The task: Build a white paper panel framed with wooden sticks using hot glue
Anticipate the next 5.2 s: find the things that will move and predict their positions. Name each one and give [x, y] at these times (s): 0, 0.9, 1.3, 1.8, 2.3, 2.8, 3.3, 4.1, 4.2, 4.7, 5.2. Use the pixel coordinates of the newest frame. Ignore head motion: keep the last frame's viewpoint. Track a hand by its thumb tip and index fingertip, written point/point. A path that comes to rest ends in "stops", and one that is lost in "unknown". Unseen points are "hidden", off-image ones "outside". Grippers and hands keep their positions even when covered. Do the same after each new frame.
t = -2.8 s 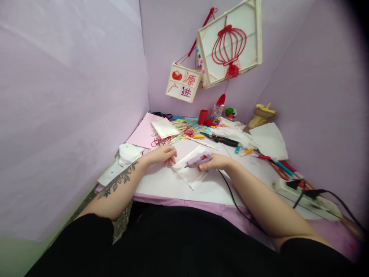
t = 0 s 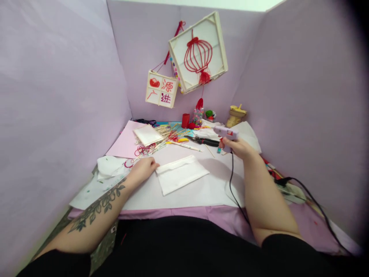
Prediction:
lilac hot glue gun: [227, 134] [210, 152] stops
large white paper panel with stick edges: [182, 174] [183, 176] [181, 175] [181, 173] [179, 172] [180, 171] [181, 170] [181, 171] [181, 171] [181, 170] [175, 162]
left hand: [157, 163]/[154, 167] [172, 163]/[170, 162] [177, 161]/[174, 162] [172, 160]/[170, 161] [168, 161]/[168, 161] [167, 160]/[166, 162] [166, 157]/[164, 163] [164, 155]/[163, 158] [163, 156]/[162, 159] [167, 158]/[167, 154] [158, 150]/[159, 151]
right hand: [222, 138]/[220, 143] [192, 150]/[191, 150] [180, 160]/[180, 162] [180, 161]/[181, 161] [181, 160]/[182, 161] [183, 159]/[184, 161] [185, 159]/[187, 161] [186, 159]/[187, 161] [186, 160]/[186, 161] [185, 159]/[185, 161] [192, 150]/[192, 152]

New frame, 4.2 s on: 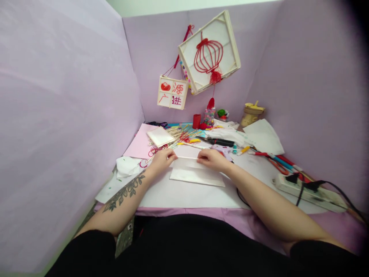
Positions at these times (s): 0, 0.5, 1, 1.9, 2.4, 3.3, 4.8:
large white paper panel with stick edges: [194, 172] [195, 171] [187, 163] [186, 162] [187, 162] [188, 163] [189, 169]
left hand: [176, 156]/[175, 160] [180, 158]/[179, 155] [171, 151]/[171, 152] [171, 151]/[171, 153] [171, 151]/[171, 153] [174, 154]/[173, 156] [182, 163]/[182, 163]
right hand: [198, 161]/[199, 162] [197, 160]/[198, 162] [205, 151]/[205, 153] [204, 151]/[203, 153] [205, 150]/[209, 154] [203, 153]/[205, 155] [197, 160]/[196, 162]

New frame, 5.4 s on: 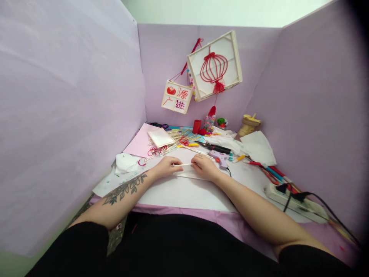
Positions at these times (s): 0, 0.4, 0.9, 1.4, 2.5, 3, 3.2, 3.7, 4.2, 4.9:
large white paper panel with stick edges: [187, 172] [186, 172] [186, 171] [186, 168] [186, 164] [184, 166] [184, 165] [179, 162] [184, 165] [187, 166]
left hand: [183, 169]/[183, 168] [185, 171]/[185, 170] [188, 173]/[186, 169] [175, 155]/[175, 157] [171, 153]/[171, 155] [171, 154]/[172, 156] [171, 155]/[172, 156] [167, 150]/[168, 151] [175, 154]/[177, 153] [189, 156]/[187, 157]
right hand: [193, 164]/[192, 165] [191, 166]/[189, 169] [188, 167]/[189, 170] [197, 158]/[196, 159] [205, 153]/[206, 157] [199, 158]/[198, 159] [199, 161]/[197, 161] [191, 155]/[189, 154] [192, 156]/[191, 156] [192, 156]/[191, 157]

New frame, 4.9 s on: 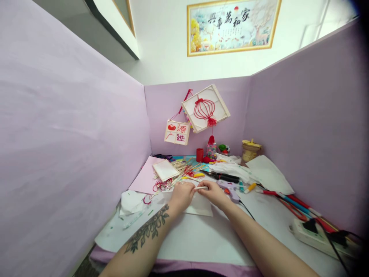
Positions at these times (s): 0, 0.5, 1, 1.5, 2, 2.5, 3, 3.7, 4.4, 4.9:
left hand: [196, 189]/[194, 190] [193, 192]/[195, 193] [197, 196]/[195, 193] [193, 195]/[193, 196] [192, 192]/[192, 194] [192, 191]/[192, 193] [192, 190]/[193, 193] [187, 189]/[189, 191] [191, 191]/[192, 192] [191, 191]/[192, 193]

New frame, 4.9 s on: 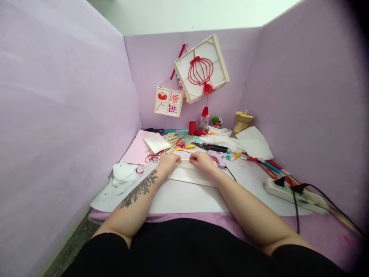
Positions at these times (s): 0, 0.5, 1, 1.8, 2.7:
large white paper panel with stick edges: [189, 172] [185, 164] [186, 156] [187, 152] [186, 150]
left hand: [181, 160]/[182, 162] [168, 153]/[172, 152] [168, 143]/[159, 136] [179, 152]/[178, 153] [173, 149]/[174, 150]
right hand: [191, 160]/[189, 161] [203, 156]/[199, 157] [196, 152]/[194, 153] [197, 154]/[198, 154] [201, 147]/[200, 143]

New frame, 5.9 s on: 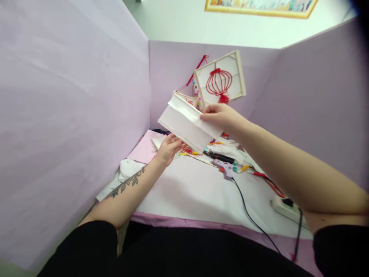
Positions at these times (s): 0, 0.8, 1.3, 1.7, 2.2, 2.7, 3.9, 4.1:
large white paper panel with stick edges: [190, 123] [193, 178] stops
small white framed paper panel: [158, 143] [158, 143] [158, 143] [158, 143] [166, 143] [167, 137] [161, 147] [161, 147]
left hand: [182, 140]/[180, 136] [179, 174]/[180, 174] [183, 168]/[181, 170] [182, 174]/[186, 173] [160, 147]/[158, 148] [163, 132]/[162, 132] [183, 170]/[183, 167] [183, 166]/[180, 170]
right hand: [201, 117]/[204, 117] [208, 180]/[203, 179] [204, 174]/[200, 170] [203, 179]/[196, 169] [200, 178]/[195, 170] [201, 179]/[196, 174] [205, 179]/[198, 172] [205, 177]/[199, 171]

